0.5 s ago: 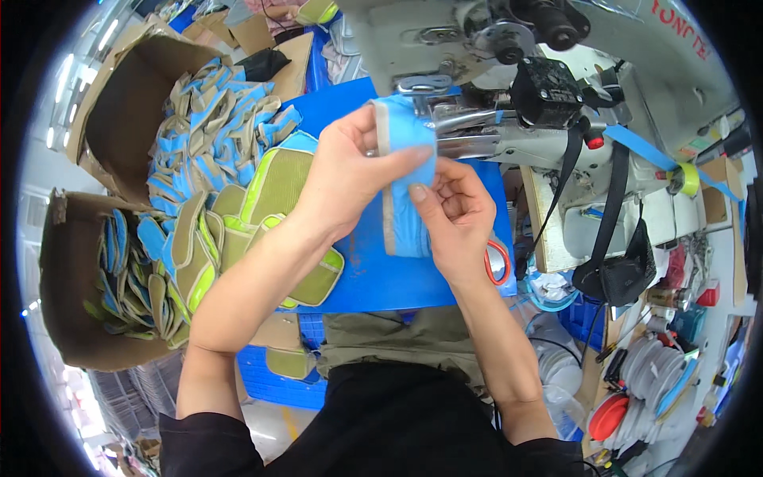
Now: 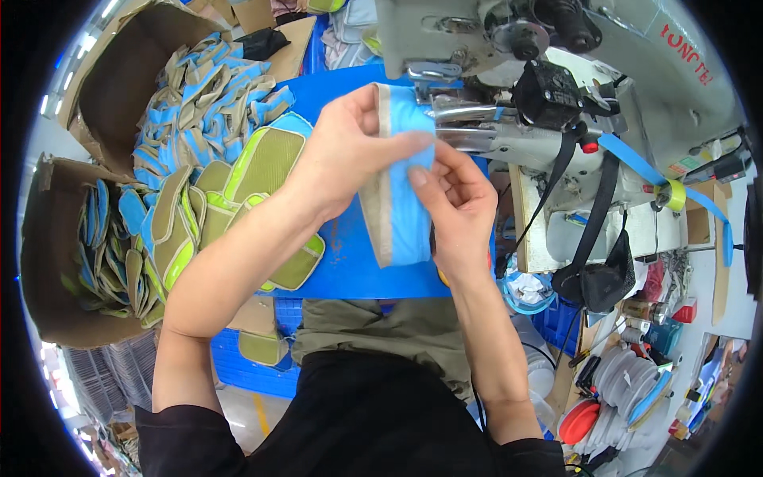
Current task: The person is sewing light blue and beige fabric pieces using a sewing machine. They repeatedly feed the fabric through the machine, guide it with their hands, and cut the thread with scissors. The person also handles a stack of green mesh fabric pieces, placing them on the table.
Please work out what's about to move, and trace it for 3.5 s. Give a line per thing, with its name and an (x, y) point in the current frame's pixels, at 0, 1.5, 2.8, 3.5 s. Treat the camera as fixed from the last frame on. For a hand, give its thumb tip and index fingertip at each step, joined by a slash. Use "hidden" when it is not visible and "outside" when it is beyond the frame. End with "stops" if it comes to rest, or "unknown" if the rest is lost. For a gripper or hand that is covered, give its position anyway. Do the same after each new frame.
light blue pouch with beige trim and green mesh panel: (401, 174) (407, 178) (407, 139) (409, 112)
left hand: (427, 140)/(419, 106) (396, 95)/(404, 88) (408, 102)/(402, 86) (416, 93)/(417, 100)
right hand: (413, 175)/(424, 145) (421, 151)/(413, 134) (453, 154)/(454, 145) unknown

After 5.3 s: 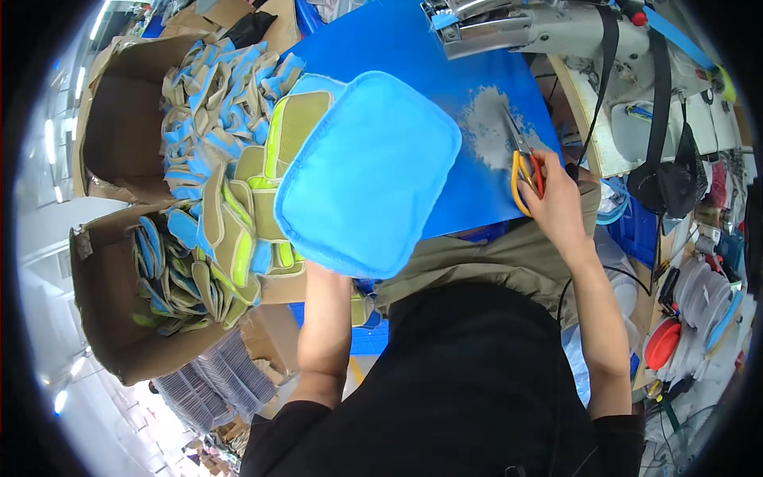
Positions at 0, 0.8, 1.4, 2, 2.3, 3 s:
light blue pouch with beige trim and green mesh panel: (367, 174) (430, 183) (434, 186) (432, 188) (433, 205) (478, 233)
left hand: (303, 180)/(329, 142) (460, 206)/(470, 183) (464, 212)/(465, 193) (464, 211)/(469, 183) (454, 159)/(468, 137) (424, 218)/(430, 189)
right hand: (525, 185)/(538, 154) (503, 170)/(486, 164) (504, 173)/(493, 171) (504, 196)/(494, 193) (488, 201)/(482, 188) (516, 245)/(529, 230)

